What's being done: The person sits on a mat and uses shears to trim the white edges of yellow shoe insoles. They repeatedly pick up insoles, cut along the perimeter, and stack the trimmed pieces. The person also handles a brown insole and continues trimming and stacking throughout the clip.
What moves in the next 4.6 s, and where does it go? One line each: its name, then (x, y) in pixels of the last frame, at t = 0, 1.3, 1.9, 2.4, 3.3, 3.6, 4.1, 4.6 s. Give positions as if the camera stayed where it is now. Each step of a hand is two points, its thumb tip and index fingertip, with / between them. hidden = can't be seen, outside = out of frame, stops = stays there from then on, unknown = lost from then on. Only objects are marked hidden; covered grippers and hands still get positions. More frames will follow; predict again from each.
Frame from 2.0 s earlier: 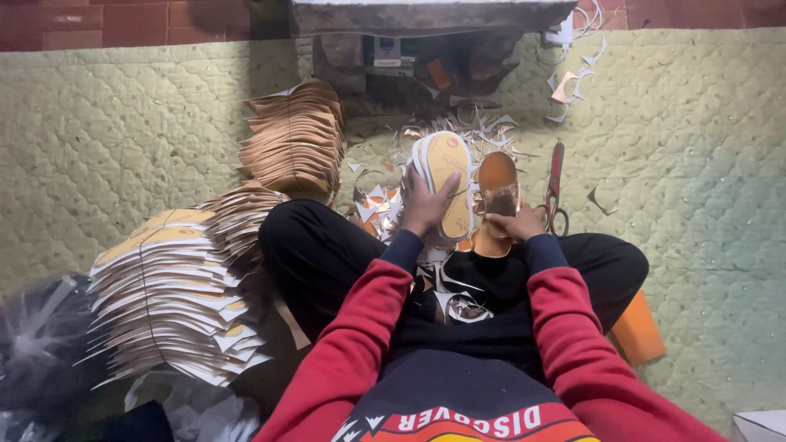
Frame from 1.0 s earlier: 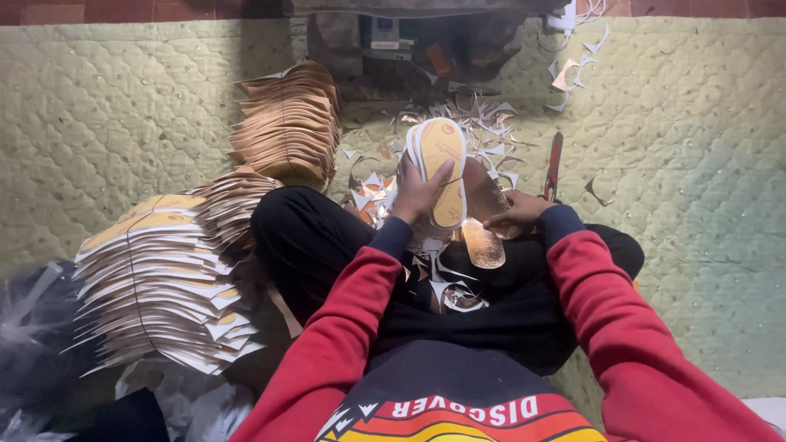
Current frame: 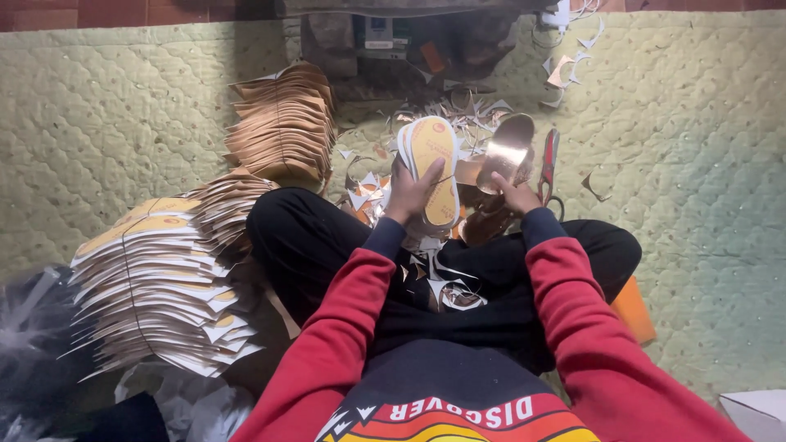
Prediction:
small bunch of shiny brown and yellow insoles: (505, 160) (516, 190) (491, 150) (498, 167) (485, 166) (482, 169) (500, 148) (487, 135)
right hand: (489, 173)/(507, 191) (532, 179)/(546, 171) (489, 149)/(514, 123) (519, 151)/(541, 154) (480, 157)/(503, 130) (474, 165)/(502, 152) (486, 145)/(498, 145) (491, 156)/(501, 140)

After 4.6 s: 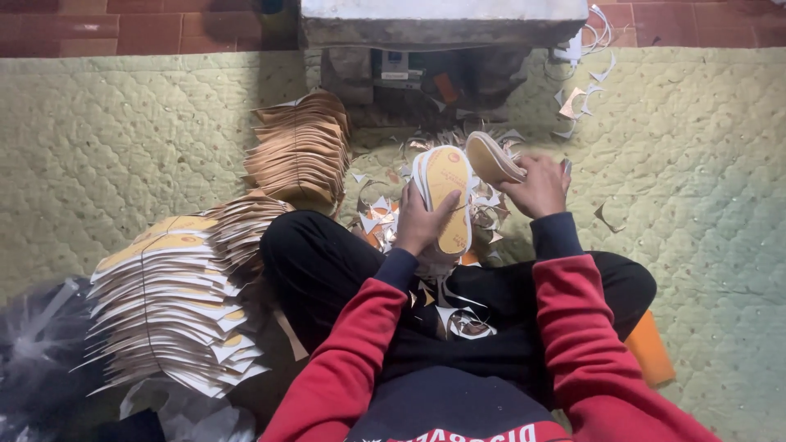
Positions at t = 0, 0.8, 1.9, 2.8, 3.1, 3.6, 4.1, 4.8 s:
tall stack of yellow white-edged insoles: (445, 199) (432, 224) (426, 228) (429, 230) (428, 233) (436, 226) (445, 229) (437, 230)
small bunch of shiny brown and yellow insoles: (495, 162) (456, 162) (432, 171) (440, 170) (443, 171) (455, 168) (451, 169) (440, 171)
left hand: (458, 195)/(421, 177) (415, 144)/(420, 149) (381, 149)/(393, 167) (383, 159)/(391, 174) (422, 158)/(422, 180) (417, 219)/(411, 245) (430, 184)/(413, 164) (412, 207)/(417, 189)
right hand: (498, 182)/(509, 167) (449, 154)/(451, 158) (416, 166)/(431, 165) (431, 154)/(438, 164) (427, 162)/(440, 165) (446, 163)/(454, 170) (437, 156)/(441, 160) (436, 161)/(440, 162)

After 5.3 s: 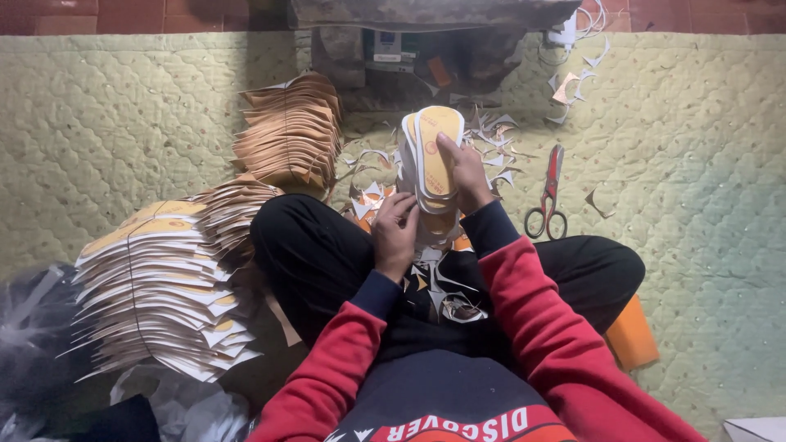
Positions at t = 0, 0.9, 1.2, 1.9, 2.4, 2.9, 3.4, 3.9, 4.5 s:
tall stack of yellow white-edged insoles: (431, 211) (430, 215) (421, 208) (430, 189) (436, 186) (433, 185) (430, 188) (430, 187) (432, 182)
left hand: (418, 210)/(417, 198) (415, 214)/(416, 207) (425, 223)/(411, 222) (420, 214)/(421, 215) (429, 208)/(430, 208) (445, 200)/(440, 167) (442, 201)/(433, 165) (444, 202)/(436, 167) (443, 200)/(440, 167)
right hand: (435, 138)/(434, 150) (432, 137)/(429, 149) (418, 139)/(423, 147) (428, 137)/(431, 146) (443, 135)/(443, 149) (436, 143)/(438, 144) (453, 206)/(452, 188) (452, 208)/(462, 190) (448, 185)/(445, 171)

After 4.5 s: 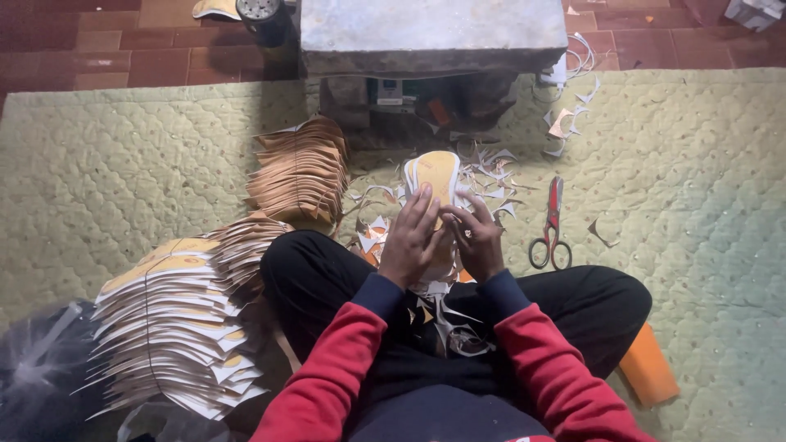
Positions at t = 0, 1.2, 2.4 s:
tall stack of yellow white-edged insoles: (434, 214) (434, 219) (451, 222)
left hand: (446, 231)/(441, 200) (433, 205)/(429, 212) (421, 214)/(399, 220)
right hand: (449, 216)/(446, 203) (444, 201)/(450, 202) (462, 209)/(484, 178)

